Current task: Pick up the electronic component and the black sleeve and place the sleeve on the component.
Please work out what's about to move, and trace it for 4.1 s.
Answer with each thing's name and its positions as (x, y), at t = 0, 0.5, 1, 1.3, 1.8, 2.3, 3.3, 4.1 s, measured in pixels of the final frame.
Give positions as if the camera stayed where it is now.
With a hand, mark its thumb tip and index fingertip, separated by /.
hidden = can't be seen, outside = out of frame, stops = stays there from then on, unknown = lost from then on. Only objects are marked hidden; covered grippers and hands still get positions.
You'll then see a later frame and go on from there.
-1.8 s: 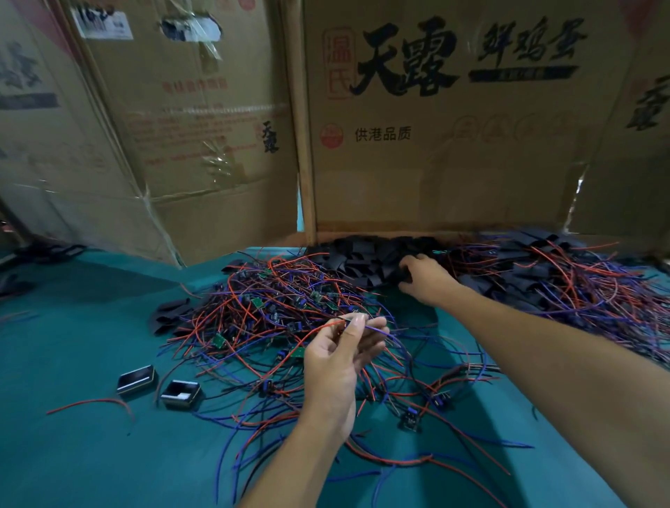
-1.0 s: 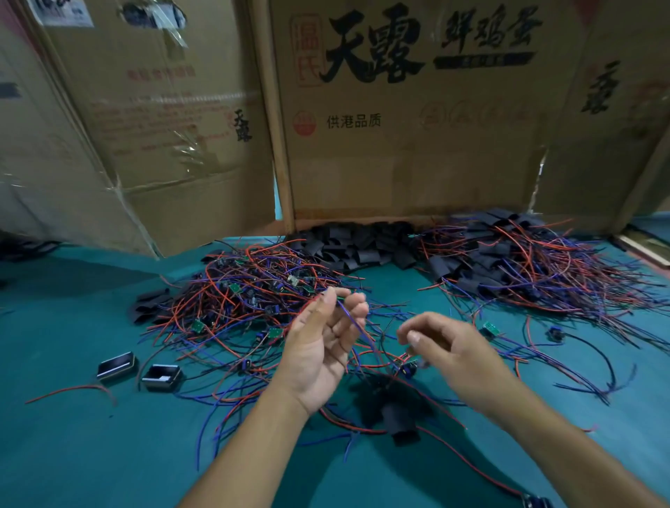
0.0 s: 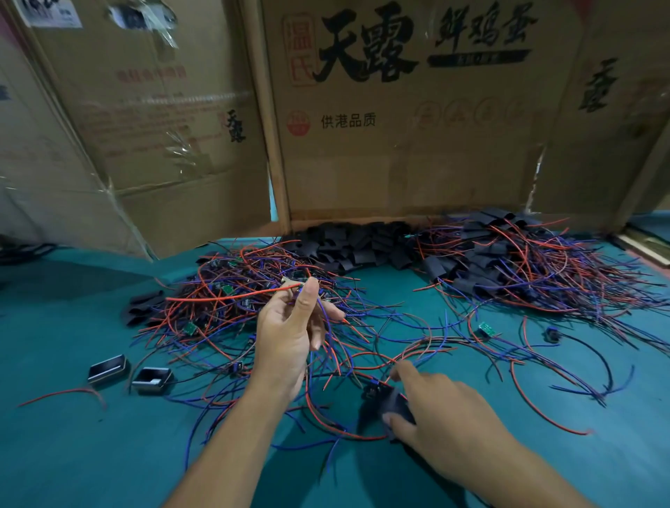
small circuit board with wires: (304, 291) (338, 305) (279, 283) (256, 279) (274, 283) (284, 286) (371, 327) (382, 336)
black sleeve: (396, 408) (370, 369) (400, 346) (376, 374) (372, 367) (368, 366) (395, 345) (401, 354)
left hand: (313, 278)/(318, 300) (324, 288)/(350, 297) (264, 271)/(286, 276) (245, 265)/(268, 273) (260, 270)/(285, 276) (269, 270)/(291, 279) (366, 308)/(395, 319) (375, 322)/(383, 341)
right hand: (379, 408)/(390, 374) (367, 366)/(365, 379) (395, 353)/(395, 344) (378, 392)/(364, 370) (370, 386)/(359, 347) (368, 390)/(359, 352) (402, 334)/(371, 351) (402, 334)/(388, 352)

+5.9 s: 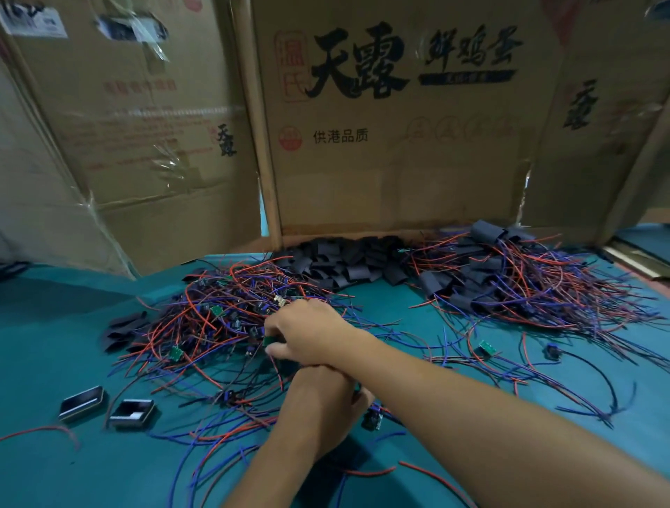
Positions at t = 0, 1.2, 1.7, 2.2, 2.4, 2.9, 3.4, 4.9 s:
small circuit board with wires: hidden (320, 327) (313, 323) (335, 336) (366, 370) (331, 332) (294, 314) (288, 312)
black sleeve: hidden hidden hidden (400, 338) (401, 343) (404, 356) (450, 332) (464, 331)
left hand: (359, 375)/(345, 375) (325, 327)/(337, 326) (323, 324)/(334, 315) (342, 332)/(358, 305) (373, 359)/(407, 338) (334, 327)/(357, 302) (290, 312)/(312, 285) (287, 305)/(307, 285)
right hand: (264, 344)/(271, 335) (353, 284)/(360, 295) (394, 275)/(400, 273) (407, 336)/(391, 333) (369, 379)/(372, 405) (408, 374)/(401, 362) (448, 348)/(441, 312) (462, 353)/(457, 308)

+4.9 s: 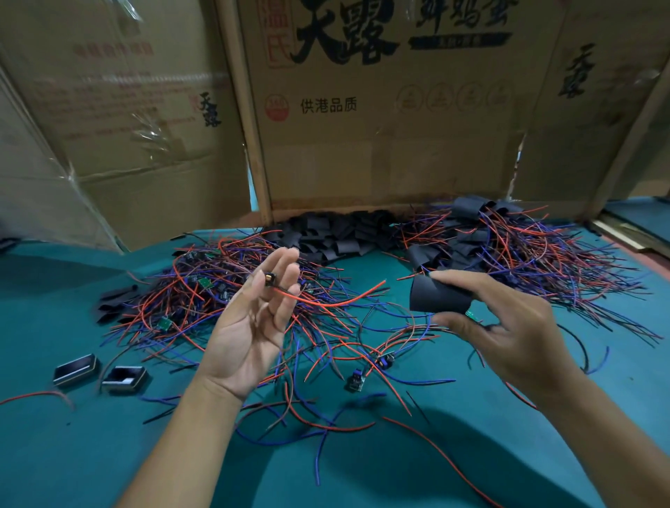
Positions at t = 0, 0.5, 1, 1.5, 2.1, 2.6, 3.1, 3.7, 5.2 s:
small circuit board with wires: (269, 279) (285, 286) (323, 299) (358, 314) (368, 319) hidden hidden hidden hidden
black sleeve: (439, 295) (426, 309) (391, 333) (392, 324) (392, 326) (393, 328) (420, 288) hidden hidden
left hand: (268, 272)/(288, 252) (286, 278)/(308, 260) (327, 298)/(347, 279) (373, 311)/(370, 303) (370, 316)/(368, 315) (371, 318)/(378, 321) (365, 321)/(365, 331) (368, 345)/(353, 349) (407, 380)/(390, 296)
right hand: (436, 315)/(434, 273) (419, 328)/(424, 283) (389, 346)/(392, 313) (389, 335)/(404, 321) (393, 337)/(401, 318) (393, 336)/(397, 323) (413, 295)/(425, 299) (364, 236)/(362, 231) (387, 331)/(365, 336)

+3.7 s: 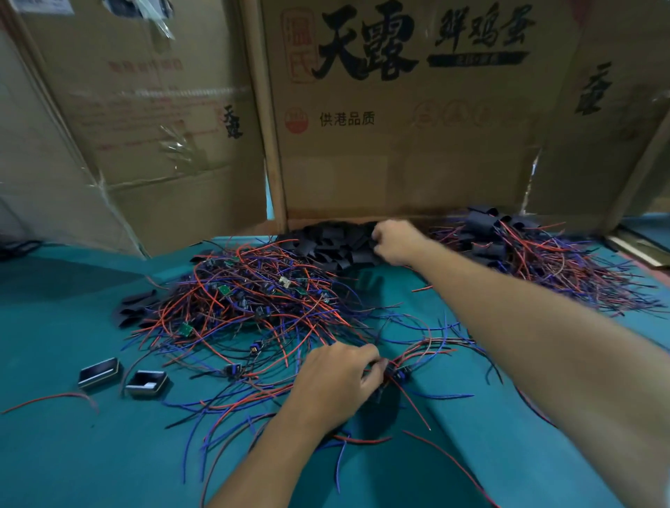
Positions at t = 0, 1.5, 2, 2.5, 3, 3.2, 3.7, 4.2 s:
black sleeve: hidden (415, 351) (419, 334) (436, 321) (439, 322) (441, 320) (430, 326) (435, 319)
small circuit board with wires: hidden hidden hidden (262, 281) (320, 300) (328, 322) (336, 310) (359, 343)
left hand: (387, 356)/(371, 360) (429, 393)/(411, 309) (280, 305)/(273, 286) (273, 293)/(254, 283) (332, 299)/(352, 296) (338, 306)/(355, 311) (333, 290)/(346, 300) (377, 339)/(376, 360)
right hand: (379, 247)/(378, 242) (409, 344)/(386, 348) (416, 326)/(402, 330) (433, 314)/(418, 317) (436, 317)/(426, 319) (440, 315)/(428, 317) (426, 328)/(415, 305) (430, 314)/(417, 304)

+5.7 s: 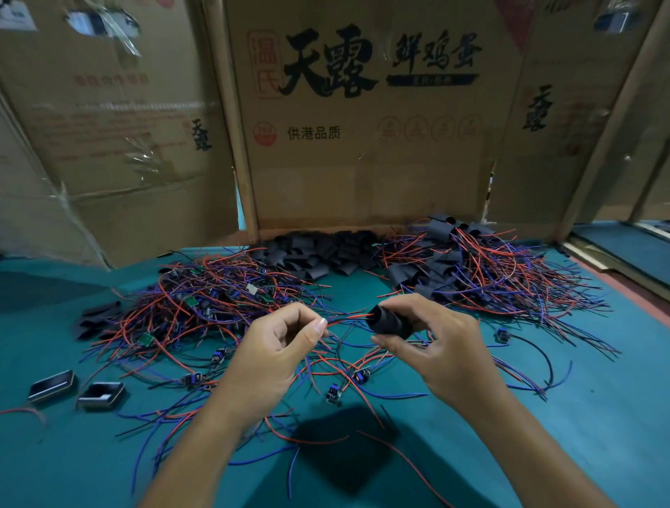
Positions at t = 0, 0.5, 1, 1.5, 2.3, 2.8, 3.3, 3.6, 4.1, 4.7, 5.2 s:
black sleeve: (388, 322) (368, 350) (372, 367) (356, 364) (370, 353) (419, 233) hidden hidden hidden hidden hidden
small circuit board with wires: (300, 331) (321, 344) (306, 386) (332, 361) hidden hidden hidden hidden hidden hidden hidden
black sleeve: hidden hidden hidden hidden hidden hidden hidden hidden (371, 270) (334, 336) (370, 324)
left hand: (323, 319)/(322, 337) (334, 333)/(338, 341) (314, 388)/(310, 384) (342, 339)/(332, 357) (337, 364)/(358, 348) (307, 334)/(310, 315) (302, 334)/(304, 337) (305, 343)/(304, 343) (306, 338)/(306, 341) (343, 346)/(327, 309) (283, 293)/(285, 287)
right hand: (372, 338)/(378, 313) (354, 358)/(356, 338) (357, 379)/(355, 349) (346, 383)/(340, 346) (357, 369)/(353, 340) (403, 244)/(406, 231) (358, 246)/(368, 244) (343, 263)/(349, 262) (371, 268)/(372, 281) (335, 342)/(333, 330) (361, 329)/(362, 319)

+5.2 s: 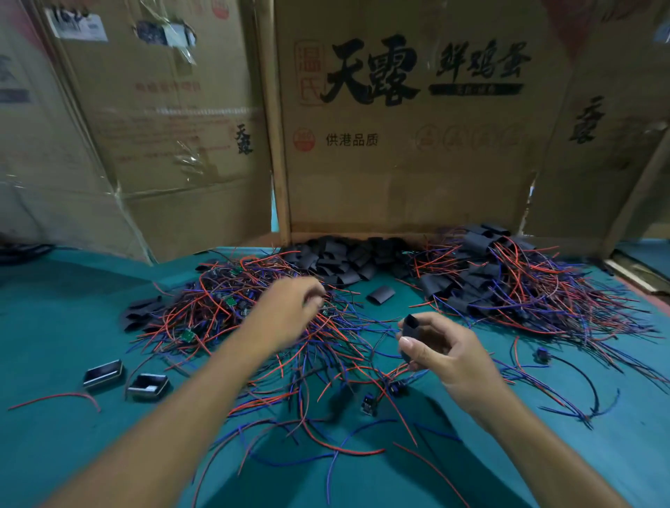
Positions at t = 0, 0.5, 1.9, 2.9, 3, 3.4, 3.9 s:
black sleeve: (410, 337) (413, 343) (427, 323) (438, 322) (429, 327) (434, 324) (440, 320)
small circuit board with wires: hidden (289, 276) (393, 293) (385, 348) (388, 349) (380, 341) (362, 341)
left hand: (320, 299)/(321, 293) (296, 280)/(291, 269) (378, 280)/(379, 301) (398, 360)/(391, 349) (414, 356)/(403, 348) (396, 340)/(398, 357) (399, 335)/(400, 330)
right hand: (402, 343)/(401, 332) (410, 340)/(399, 334) (446, 326)/(399, 305) (438, 318)/(413, 305) (428, 326)/(403, 313) (433, 323)/(407, 309) (442, 317)/(413, 305)

